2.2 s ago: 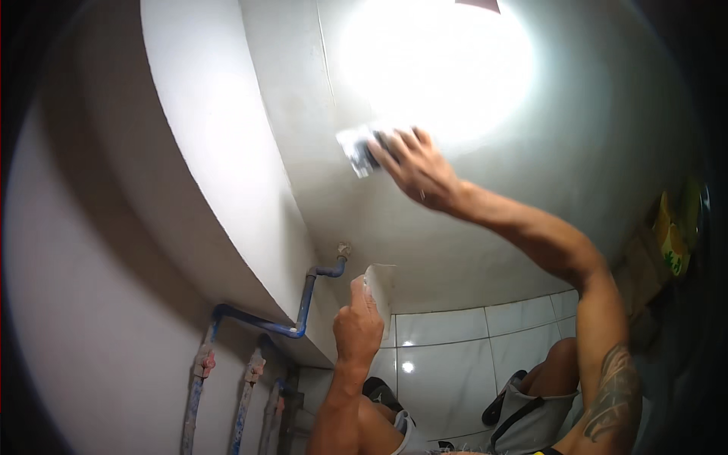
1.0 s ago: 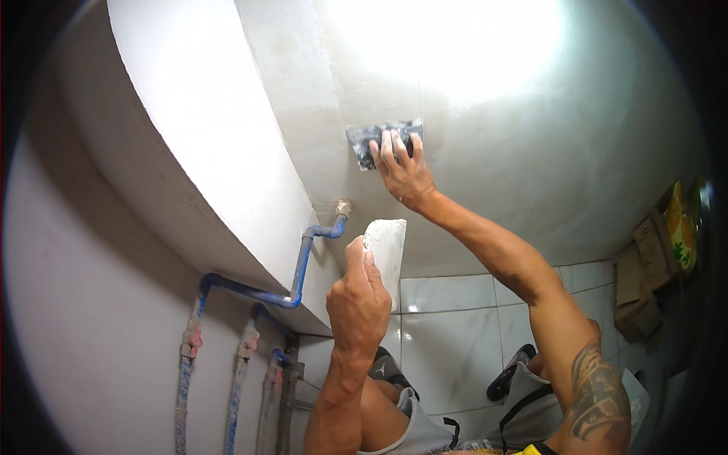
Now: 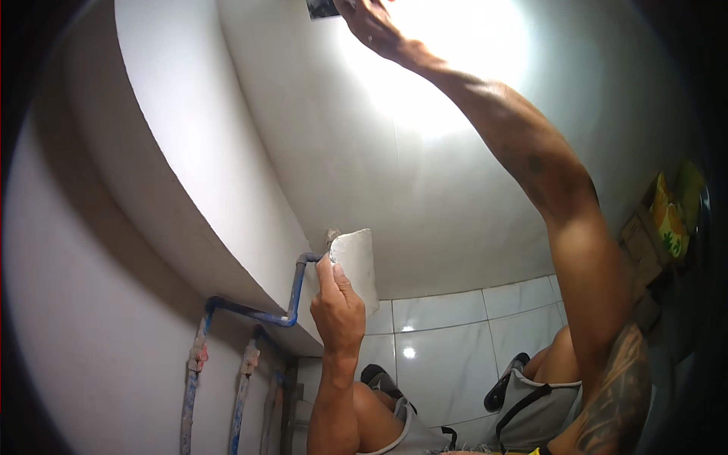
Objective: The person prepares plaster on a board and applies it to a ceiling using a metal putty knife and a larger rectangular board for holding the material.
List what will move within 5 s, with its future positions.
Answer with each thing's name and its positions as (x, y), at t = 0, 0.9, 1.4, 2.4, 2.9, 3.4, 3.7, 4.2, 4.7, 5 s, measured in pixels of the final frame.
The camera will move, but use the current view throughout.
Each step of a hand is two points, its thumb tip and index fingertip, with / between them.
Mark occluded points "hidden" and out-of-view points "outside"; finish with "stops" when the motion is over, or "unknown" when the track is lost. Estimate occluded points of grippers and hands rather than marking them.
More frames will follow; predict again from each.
metal putty scraper: (324, 7) (396, 204) (335, 82) (372, 171) (371, 108) (375, 52) (401, 160) (417, 230) (462, 231) (462, 277)
white plaster-covered board: (355, 270) (350, 273) (343, 273) (345, 274) (344, 271) (346, 271) (348, 270) (351, 269) (430, 271) (447, 239)
left hand: (337, 268)/(332, 253) (329, 269)/(324, 257) (321, 269)/(315, 255) (326, 269)/(319, 256) (321, 268)/(313, 257) (323, 267)/(316, 256) (322, 267)/(317, 256) (319, 263)/(330, 260) (416, 257)/(425, 261) (431, 251)/(444, 247)
right hand: (357, 18)/outside (406, 222)/(395, 202) (363, 98)/(336, 68) (381, 190)/(369, 167) (395, 120)/(378, 88) (399, 69)/(376, 41) (413, 177)/(400, 156) (433, 246)/(422, 226) (481, 256)/(472, 232) (479, 285)/(464, 273)

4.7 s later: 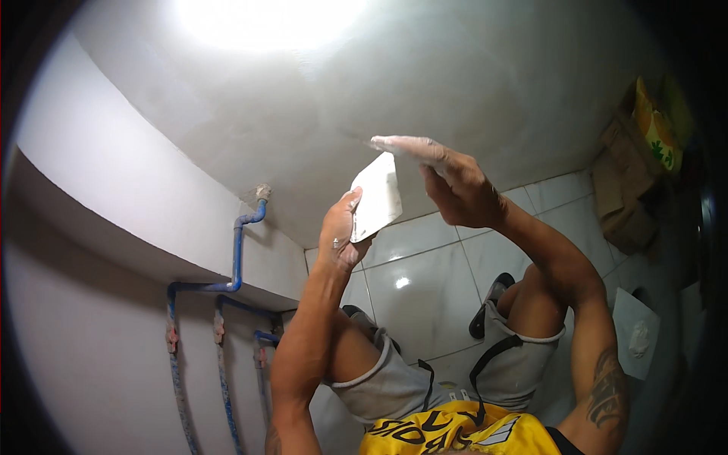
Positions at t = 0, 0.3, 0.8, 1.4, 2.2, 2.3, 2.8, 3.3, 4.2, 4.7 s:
metal putty scraper: (384, 144) (404, 198) (466, 167) (450, 178) (450, 171) (442, 153) (321, 2) (285, 7) (266, 11) (309, 70)
white plaster-covered board: (375, 197) (387, 160) (372, 158) (436, 150) (417, 171) (398, 166) (410, 180) (410, 184) (395, 184) (393, 186)
left hand: (356, 185)/(367, 187) (371, 175)/(386, 169) (346, 151)/(354, 145) (423, 177)/(414, 155) (403, 203)/(409, 180) (382, 197)/(384, 176) (397, 214)/(397, 185) (400, 218)/(391, 182) (387, 207)/(380, 183) (385, 209)/(377, 183)
right hand: (417, 171)/(394, 143) (427, 206)/(403, 193) (481, 181)/(469, 166) (467, 176)/(457, 172) (472, 167)/(451, 159) (465, 147)/(443, 141) (356, 15)/(348, 10) (316, 15)/(296, 1) (297, 19)/(275, 3) (328, 82)/(305, 65)

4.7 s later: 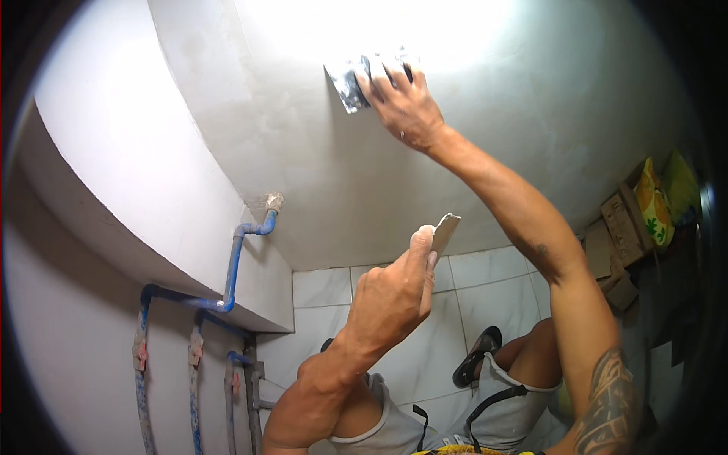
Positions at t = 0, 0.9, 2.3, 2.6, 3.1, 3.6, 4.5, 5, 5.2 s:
metal putty scraper: (364, 82) (392, 3) (333, 107) (360, 171) (395, 36) (383, 156) (275, 57) (340, 178) (359, 204)
white plaster-covered board: (444, 237) (439, 238) (413, 247) (403, 249) (400, 252) (398, 254) (392, 260) stops
left hand: (430, 259)/(427, 231) (427, 253)/(423, 226) (399, 265)/(393, 238) (391, 268)/(385, 243) (387, 273)/(379, 245) (386, 275)/(376, 247) (380, 280)/(372, 254) stops
right hand: (380, 101)/(362, 76) (418, 26)/(397, 3) (346, 124)/(331, 99) (369, 188)/(356, 166) (423, 52)/(417, 28) (394, 170)/(382, 146) (294, 61)/(283, 36) (351, 193)/(337, 172) (367, 216)/(354, 197)

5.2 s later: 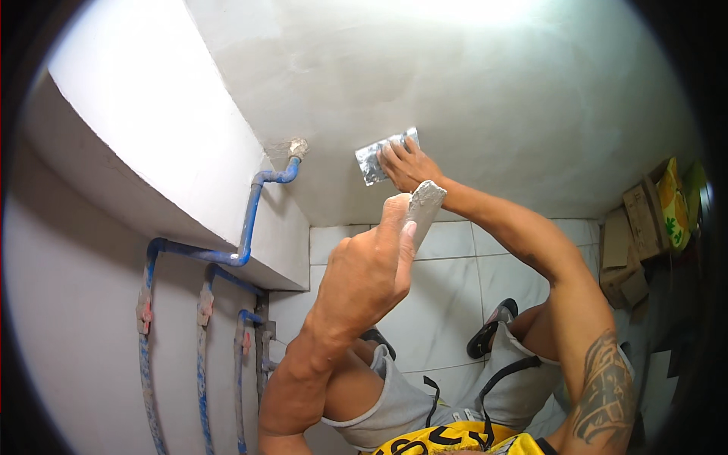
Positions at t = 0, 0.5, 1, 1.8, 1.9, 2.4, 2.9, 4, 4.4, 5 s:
metal putty scraper: (383, 156) (483, 128) (482, 230) (516, 195) (517, 191) (536, 185) (542, 160) (452, 42) (460, 45) (460, 69)
white plaster-covered board: (424, 212) (388, 215) (449, 164) (451, 133) (482, 134) (528, 170) (484, 187) (511, 202) (500, 195) (501, 199)
left hand: (408, 231)/(405, 203) (366, 191)/(372, 185) (430, 176)/(439, 175) (438, 140)/(408, 120) (474, 153)/(445, 132) (514, 198)/(519, 173) (468, 203)/(491, 182) (487, 229)/(499, 192) (481, 218)/(488, 186) (482, 219)/(486, 186)
right hand: (391, 169)/(379, 148) (495, 134)/(480, 130) (494, 240)/(486, 227) (528, 195)/(515, 204) (524, 192)/(513, 197) (551, 180)/(542, 180) (562, 159)/(544, 148) (458, 59)/(454, 41) (476, 63)/(470, 43) (464, 86)/(460, 62)

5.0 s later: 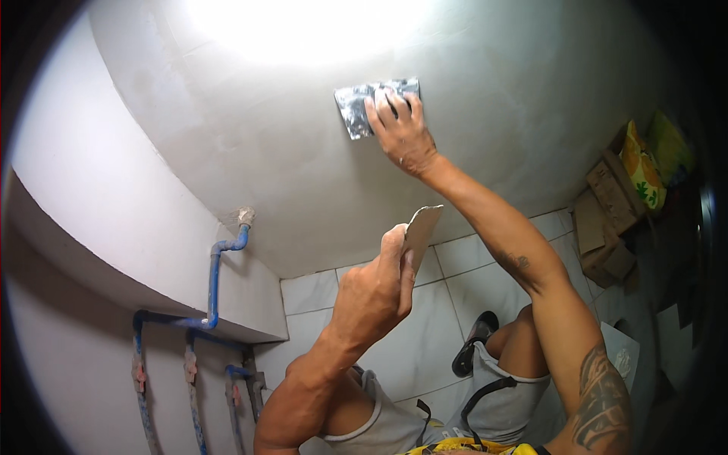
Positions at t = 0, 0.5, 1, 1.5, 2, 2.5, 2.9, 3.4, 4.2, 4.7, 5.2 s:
metal putty scraper: (373, 107) (406, 35) (344, 97) (331, 99) (319, 197) (309, 104) (311, 212) (386, 69) (319, 182) (304, 142) (321, 196)
white plaster-covered board: (421, 235) (416, 237) (402, 239) (399, 245) (379, 248) (375, 248) (374, 245) (377, 252) (373, 248) (366, 250) (363, 252)
left hand: (405, 259)/(400, 227) (402, 258)/(397, 230) (388, 265)/(379, 234) (387, 279)/(375, 246) (368, 285)/(354, 251) (369, 288)/(350, 252) (367, 288)/(349, 250) (360, 294)/(352, 259) (360, 295)/(347, 261) (354, 296)/(341, 263) (358, 298)/(338, 255)
right hand: (381, 122)/(371, 100) (421, 57)/(419, 33) (375, 104)/(356, 81) (352, 116)/(338, 93) (330, 210)/(317, 191) (336, 124)/(324, 96) (326, 222)/(313, 204) (406, 91)/(393, 63) (343, 193)/(326, 175) (327, 158)/(317, 135) (347, 206)/(324, 190)

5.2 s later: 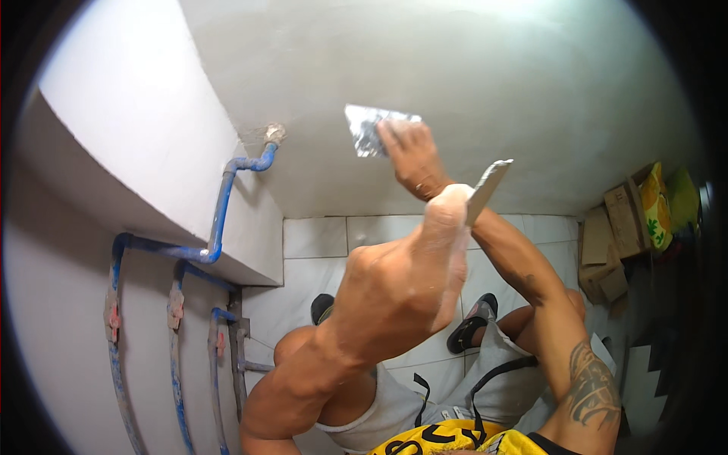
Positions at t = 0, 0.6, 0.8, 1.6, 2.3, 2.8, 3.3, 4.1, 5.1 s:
metal putty scraper: (374, 129) (434, 78) (410, 110) (434, 82) (372, 127) (387, 93) (437, 65) (397, 51) (427, 49)
white plaster-covered board: (487, 190) (478, 204) (471, 201) (484, 204) (482, 196) (485, 195) (484, 194) (503, 193) (478, 194)
left hand: (455, 244)/(462, 184) (454, 232)/(459, 189) (449, 228)/(450, 184) (459, 234)/(464, 191) (448, 240)/(457, 194) (450, 241)/(458, 194) (455, 239)/(458, 188) (471, 239)/(475, 185) (447, 243)/(446, 192)
right hand: (399, 147)/(382, 123) (446, 96)/(442, 68) (423, 128)/(416, 102) (450, 111)/(447, 85) (391, 143)/(376, 118) (399, 117)/(393, 90) (447, 104)/(451, 74) (421, 77)/(407, 47) (431, 84)/(437, 53)

